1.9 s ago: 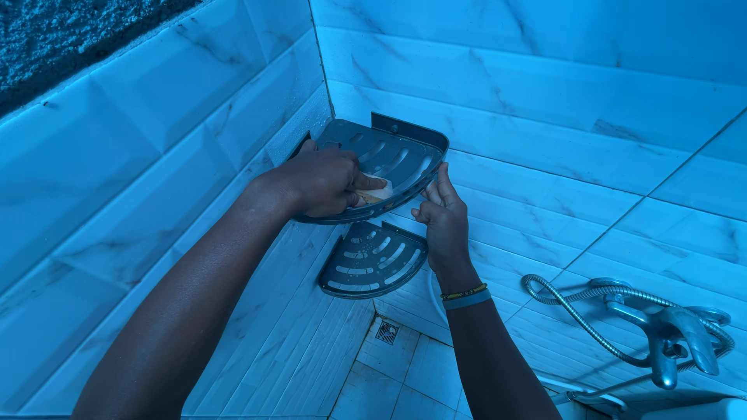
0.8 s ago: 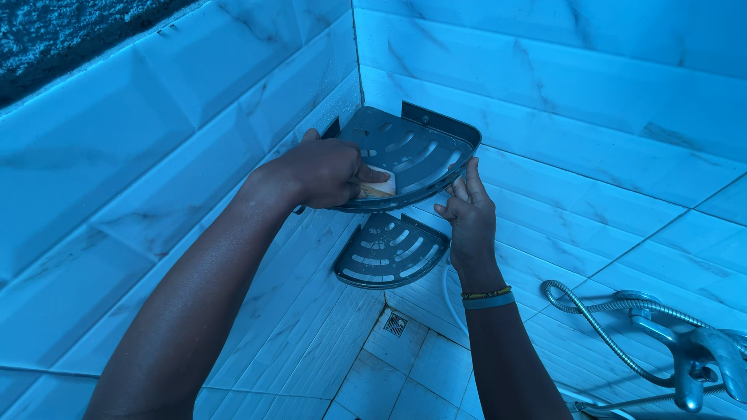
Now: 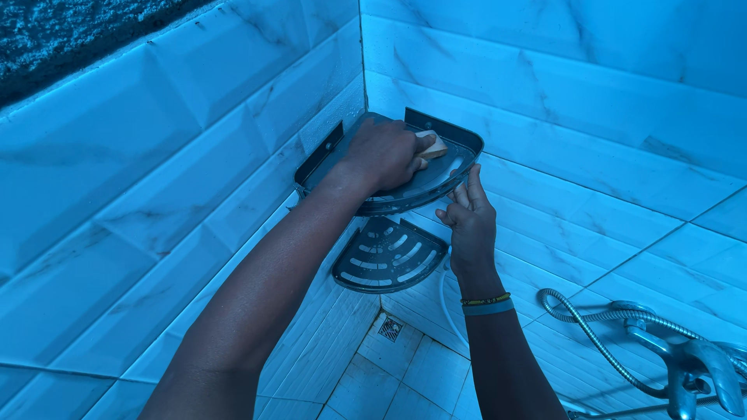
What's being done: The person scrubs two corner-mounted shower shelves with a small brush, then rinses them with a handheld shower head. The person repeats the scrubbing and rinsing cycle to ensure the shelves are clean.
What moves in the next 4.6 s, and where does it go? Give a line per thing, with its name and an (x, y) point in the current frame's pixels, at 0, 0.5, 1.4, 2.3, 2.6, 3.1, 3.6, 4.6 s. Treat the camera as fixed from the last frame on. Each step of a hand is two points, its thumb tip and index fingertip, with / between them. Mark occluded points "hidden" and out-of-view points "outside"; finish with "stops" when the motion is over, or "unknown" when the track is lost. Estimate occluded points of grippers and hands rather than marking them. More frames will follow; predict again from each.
small wooden scrub brush: (428, 146) (423, 151) (376, 135) (377, 227) (366, 242) (352, 253) (368, 250) (340, 364)
white handheld sprayer with hose: hidden hidden (456, 251) (456, 251) (456, 251) (456, 251) (456, 251) (496, 286)
left hand: (421, 164)/(429, 143) (415, 172)/(416, 153) (376, 160)/(373, 119) (340, 276)/(330, 289) (338, 273)/(333, 273) (340, 270)/(337, 272) (351, 274)/(354, 292) (336, 350)/(345, 352)
right hand: (450, 212)/(474, 169) (450, 210)/(473, 168) (456, 213)/(485, 171) (375, 239)/(380, 221) (373, 253)/(370, 234) (363, 262)/(356, 244) (376, 264)/(378, 246) (477, 292)/(480, 287)

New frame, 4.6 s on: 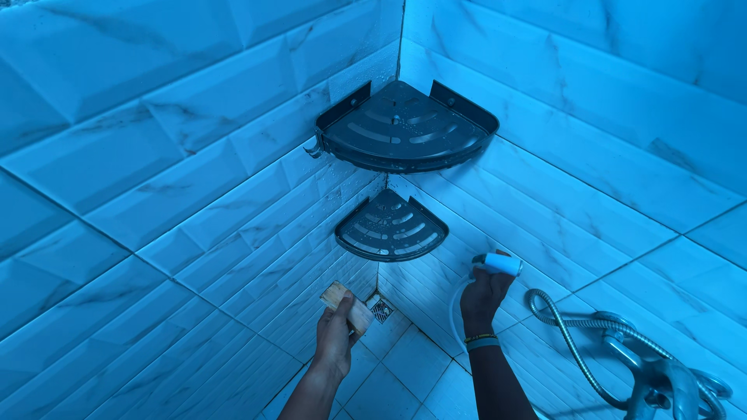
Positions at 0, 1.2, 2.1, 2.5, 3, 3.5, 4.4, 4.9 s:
small wooden scrub brush: (347, 308) outside outside outside outside outside outside outside
white handheld sprayer with hose: (497, 265) outside outside outside (527, 418) (519, 373) (541, 344) (573, 337)
left hand: (346, 294)/(352, 300) outside outside outside outside outside outside outside
right hand: (479, 267)/(482, 262) outside outside outside outside (498, 385)/(494, 400) (526, 355)/(518, 363) (556, 343)/(545, 351)

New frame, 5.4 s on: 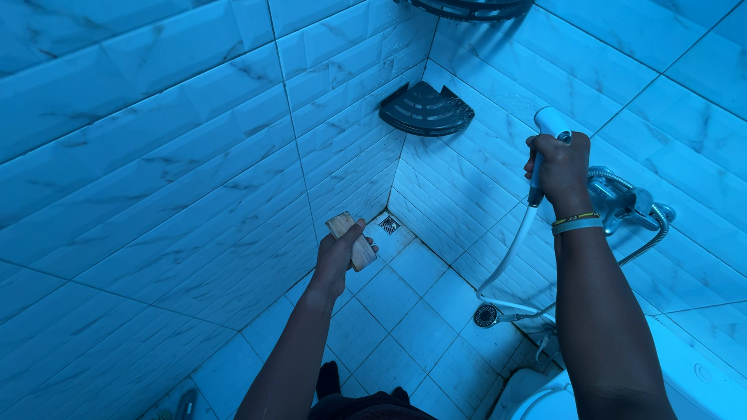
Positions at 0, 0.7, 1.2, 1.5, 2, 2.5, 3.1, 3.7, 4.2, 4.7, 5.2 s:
small wooden scrub brush: (351, 241) (359, 240) (378, 221) (371, 224) (367, 221) (358, 223) (366, 231) (366, 249) (358, 256) (364, 258) (369, 248)
white handheld sprayer with hose: (549, 136) (582, 95) (506, 121) (502, 121) (464, 118) (442, 106) (536, 203) (498, 267) (443, 362) (468, 360) (525, 311)
left hand: (361, 222)/(362, 229) (370, 221)/(369, 228) (391, 205)/(390, 214) (383, 205)/(384, 215) (376, 202)/(375, 212) (369, 204)/(369, 215) (377, 213)/(375, 225) (377, 231)/(375, 239) (369, 239)/(362, 248) (377, 239)/(369, 250) (381, 231)/(374, 241)
right hand: (535, 138)/(528, 151) (563, 95)/(555, 111) (491, 129)/(493, 144) (490, 124)/(490, 141) (451, 124)/(454, 139) (435, 114)/(436, 129) (522, 205)/(517, 215) (484, 276)/(489, 285) (443, 375)/(454, 380) (465, 371)/(473, 373) (516, 320)/(519, 333)

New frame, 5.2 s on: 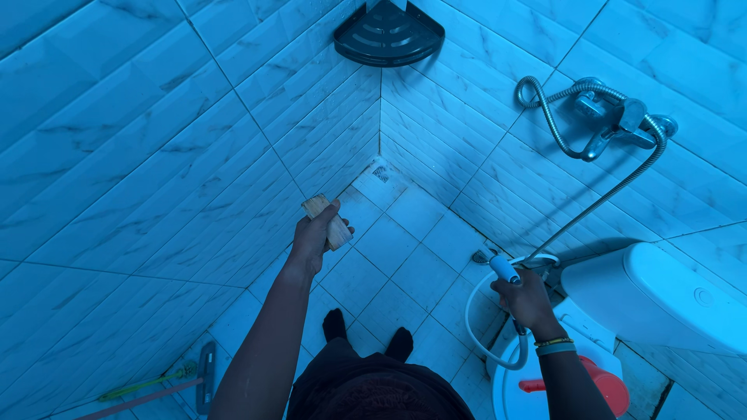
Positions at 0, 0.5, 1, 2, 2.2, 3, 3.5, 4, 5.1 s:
small wooden scrub brush: (328, 222) (327, 210) (327, 197) (333, 207) (334, 209) (315, 207) (311, 216) (315, 215) (336, 221)
white handheld sprayer with hose: (507, 273) (545, 202) (618, 157) outside (712, 121) (357, 172) (356, 241) (445, 277) (705, 208)
left hand: (336, 203)/(336, 212) (335, 190)/(337, 199) (336, 178)/(340, 185) (342, 187)/(345, 192) (344, 190)/(346, 192) (323, 188)/(327, 196) (319, 194)/(323, 204) (325, 197)/(327, 204) (347, 204)/(347, 213)
right hand: (496, 283)/(501, 296) (535, 206)/(528, 215) (599, 161)/(584, 169) (721, 89)/(693, 98) (686, 128)/(661, 136) (341, 182)/(358, 190) (343, 241)/(353, 233) (418, 281)/(426, 283) (688, 213)/(658, 212)

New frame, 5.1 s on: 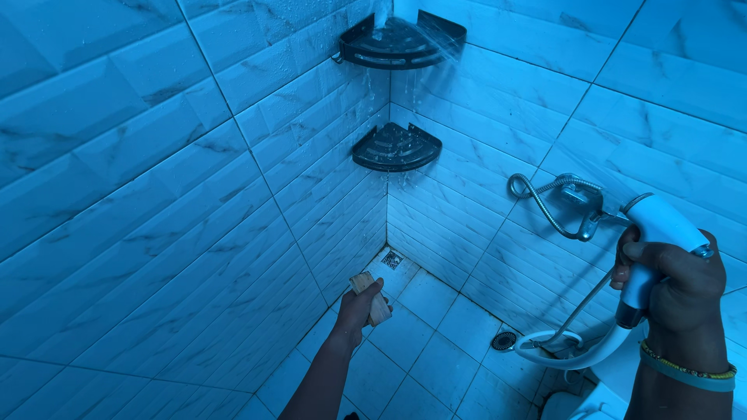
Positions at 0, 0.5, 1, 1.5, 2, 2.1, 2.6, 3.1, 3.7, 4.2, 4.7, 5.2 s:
small wooden scrub brush: (371, 297) (372, 299) (375, 299) (372, 303) (375, 302) (377, 302) (371, 307) (368, 307) (362, 313) (360, 311) (362, 307) (363, 303)
white handheld sprayer with hose: (658, 239) (667, 273) (546, 297) (537, 306) (563, 310) (562, 297) (488, 257) (485, 312) (473, 413) (520, 413) (495, 397) (514, 391)
left hand: (380, 280)/(379, 290) (380, 282)/(380, 293) (385, 284)/(383, 294) (381, 284)/(380, 296) (385, 286)/(383, 296) (386, 286)/(385, 296) (379, 289)/(378, 299) (375, 290)/(374, 300) (371, 294)/(369, 307) (368, 291)/(364, 305) (371, 287)/(366, 301) (371, 284)/(367, 297)
right hand: (648, 244)/(629, 247) (653, 273)/(638, 277) (542, 300)/(533, 301) (522, 312)/(518, 318) (550, 315)/(541, 318) (556, 303)/(545, 306) (473, 268)/(473, 279) (478, 324)/(485, 331) outside outside (494, 413)/(504, 418) (504, 402)/(516, 411)

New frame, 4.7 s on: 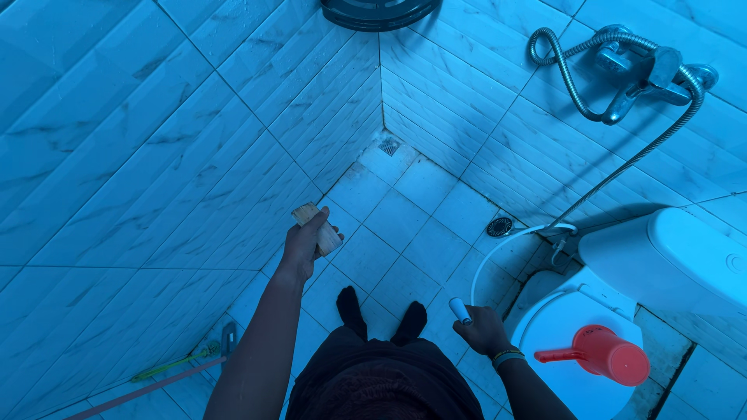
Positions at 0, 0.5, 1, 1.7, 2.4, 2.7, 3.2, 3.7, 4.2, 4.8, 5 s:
small wooden scrub brush: (317, 230) (318, 226) (316, 217) (287, 172) (336, 62) (346, 27) outside outside outside outside outside
white handheld sprayer with hose: (461, 312) (482, 308) (518, 247) (435, 27) outside outside hidden hidden hidden hidden hidden
left hand: (325, 210)/(325, 220) (325, 205)/(326, 215) (323, 198)/(326, 206) (291, 149)/(298, 163) (326, 32)/(336, 52) (340, 8)/(355, 21) (338, 25)/(351, 42) (332, 21)/(347, 38) stops
right hand: (457, 325)/(468, 329) (470, 317)/(480, 324) (531, 235)/(516, 240) (437, 15)/(437, 29) (398, 25)/(423, 19) (350, 47)/(356, 8) outside outside outside outside outside

